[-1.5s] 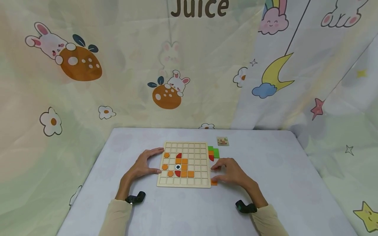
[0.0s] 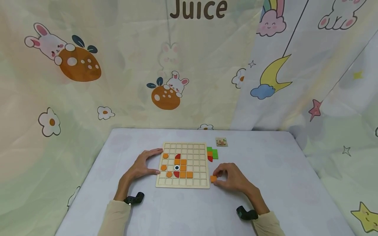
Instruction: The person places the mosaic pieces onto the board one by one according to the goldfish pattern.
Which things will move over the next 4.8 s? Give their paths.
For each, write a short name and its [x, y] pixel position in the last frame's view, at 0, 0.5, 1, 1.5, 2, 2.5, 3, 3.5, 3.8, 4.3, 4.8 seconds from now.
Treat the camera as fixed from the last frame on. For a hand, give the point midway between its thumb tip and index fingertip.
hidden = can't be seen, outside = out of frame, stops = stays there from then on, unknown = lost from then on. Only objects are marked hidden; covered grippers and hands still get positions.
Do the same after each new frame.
orange square tile: [214, 179] [210, 175] [205, 172] [200, 169] [195, 168] [192, 168] stops
right hand: [215, 181] [211, 177] [206, 174] [201, 171] [196, 169] [193, 169] [193, 169] [192, 169] [192, 169] [205, 157] [212, 154]

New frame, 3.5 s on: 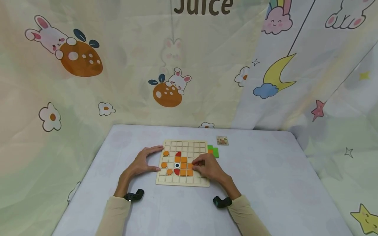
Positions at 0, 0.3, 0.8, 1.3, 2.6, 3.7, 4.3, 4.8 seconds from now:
orange square tile: [210, 152] [210, 152] [210, 152] [210, 152] [211, 152] [206, 153] [198, 158] [194, 159]
right hand: [193, 167] [192, 168] [206, 156] [213, 153] [213, 154] [208, 154] [200, 159] [195, 160]

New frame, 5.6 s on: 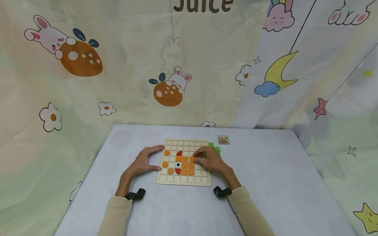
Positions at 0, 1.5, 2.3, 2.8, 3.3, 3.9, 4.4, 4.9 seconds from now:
red quarter-circle tile: hidden [212, 158] [212, 159] [213, 158] [209, 160] [200, 172] stops
right hand: [195, 159] [213, 158] [212, 160] [213, 159] [209, 163] [201, 173] stops

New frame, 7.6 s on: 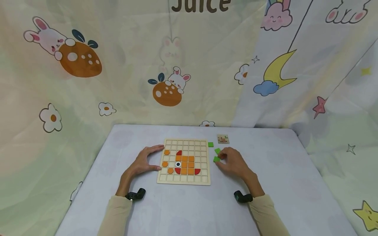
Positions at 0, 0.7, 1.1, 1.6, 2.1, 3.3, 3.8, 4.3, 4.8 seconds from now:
green square tile: [217, 159] [206, 153] stops
green square tile: [218, 151] [218, 151] [218, 151] [218, 151] [218, 151] [209, 151] [201, 153] [198, 153] [197, 153]
right hand: [219, 162] [207, 155] [206, 154] [206, 153] [220, 151] [212, 153] [203, 154] [200, 154] [200, 153]

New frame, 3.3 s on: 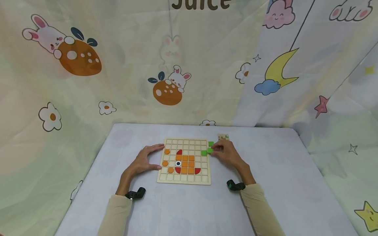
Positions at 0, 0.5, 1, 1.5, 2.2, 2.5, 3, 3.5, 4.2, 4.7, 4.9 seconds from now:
green square tile: [210, 150] [201, 152] [198, 153] stops
green square tile: [211, 144] [211, 144] [211, 144] [211, 144] [211, 144] [211, 143] [212, 143] [204, 146] [198, 147] stops
right hand: [213, 152] [203, 154] [200, 154] [200, 153] [214, 144] [214, 145] [215, 145] [207, 146] [200, 147] stops

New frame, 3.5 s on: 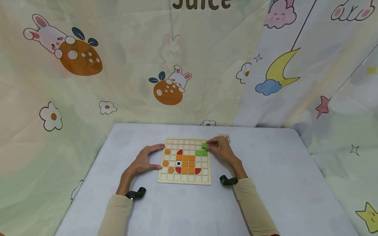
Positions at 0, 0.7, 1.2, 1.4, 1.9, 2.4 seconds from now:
right hand: [208, 146] [201, 147] [201, 147] [201, 147] [190, 147] [181, 152]

